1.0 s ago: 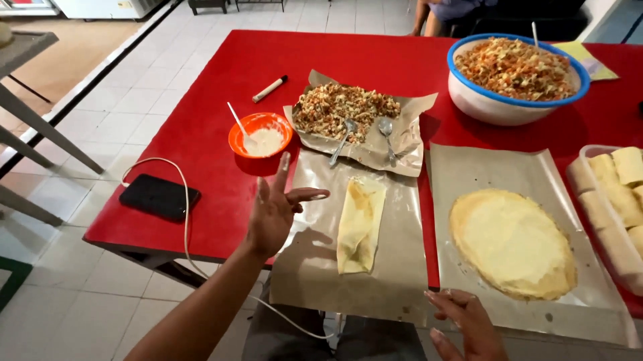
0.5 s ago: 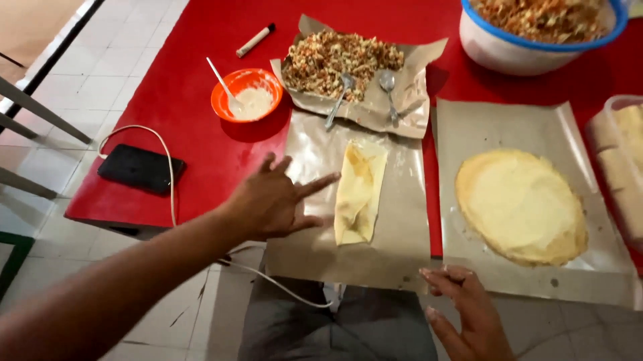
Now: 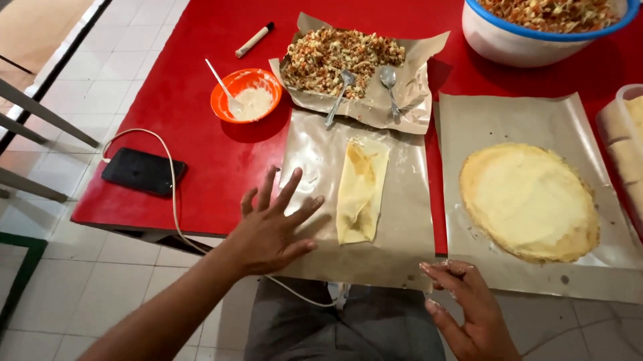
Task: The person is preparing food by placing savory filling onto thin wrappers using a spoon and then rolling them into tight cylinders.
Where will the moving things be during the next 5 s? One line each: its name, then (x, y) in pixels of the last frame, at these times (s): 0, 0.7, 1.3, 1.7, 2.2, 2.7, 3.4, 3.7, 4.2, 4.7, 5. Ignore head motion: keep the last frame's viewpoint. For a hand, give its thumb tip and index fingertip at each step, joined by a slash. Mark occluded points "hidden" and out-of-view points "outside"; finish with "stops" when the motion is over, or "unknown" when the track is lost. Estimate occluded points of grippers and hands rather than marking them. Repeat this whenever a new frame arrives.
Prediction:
filled spring roll wrapper: (362, 192) (362, 192) (362, 192) (362, 192) (361, 195) (361, 185) (361, 179) (360, 178) (363, 168) (365, 165) (363, 161)
left hand: (315, 240)/(320, 192) (328, 263)/(297, 249) (330, 287)/(346, 280) (347, 281)/(362, 273) (341, 243)/(341, 243) (348, 200)/(346, 199) (347, 194)/(347, 185) (354, 211)/(360, 198) (355, 195)/(358, 183) (363, 201)/(369, 183) (363, 196)/(369, 182)
right hand: (430, 301)/(424, 265) (433, 305)/(429, 268) (448, 282)/(424, 240) (429, 269)/(421, 246) (374, 246)/(370, 240) (380, 212)/(377, 208) (359, 214)/(359, 202) (368, 203)/(367, 189) (366, 200)/(361, 189) (367, 195)/(364, 186) (369, 191)/(369, 171)

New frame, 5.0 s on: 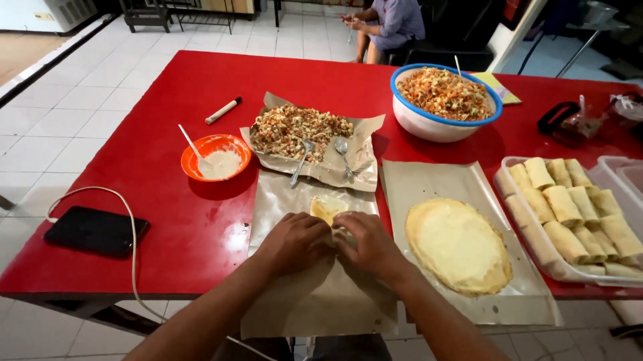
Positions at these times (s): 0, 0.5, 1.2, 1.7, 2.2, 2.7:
left hand: (327, 247)/(332, 234) (321, 246)/(326, 238) (325, 224)/(331, 218) (322, 226)/(324, 209) (325, 224)/(326, 208) (325, 219)/(326, 200)
right hand: (333, 241)/(332, 224) (332, 248)/(332, 239) (334, 228)/(332, 216) (330, 223)/(328, 207) (330, 229)/(332, 209) (331, 214)/(330, 197)

